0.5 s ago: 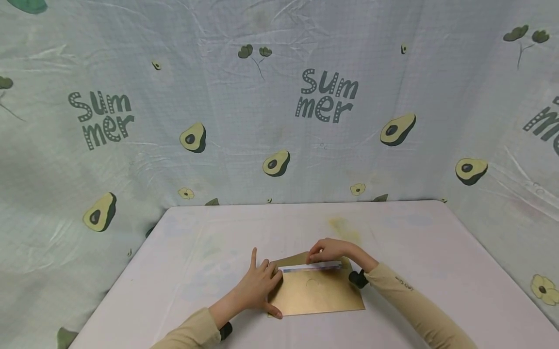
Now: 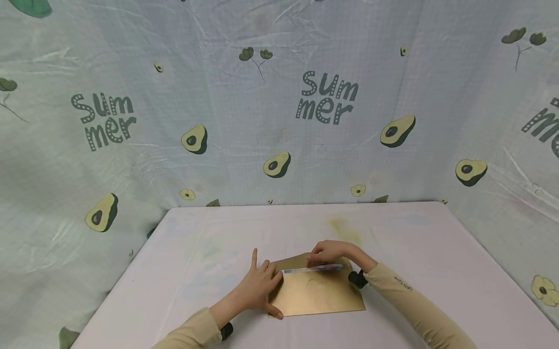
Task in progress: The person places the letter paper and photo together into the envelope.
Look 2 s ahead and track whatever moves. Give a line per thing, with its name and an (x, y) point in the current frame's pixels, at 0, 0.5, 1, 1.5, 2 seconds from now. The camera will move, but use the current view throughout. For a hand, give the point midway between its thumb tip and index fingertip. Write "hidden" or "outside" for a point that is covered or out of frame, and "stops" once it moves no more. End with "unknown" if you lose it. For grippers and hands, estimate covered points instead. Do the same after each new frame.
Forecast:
right hand: (304, 263) (305, 265) (306, 264) (314, 264) (336, 264)

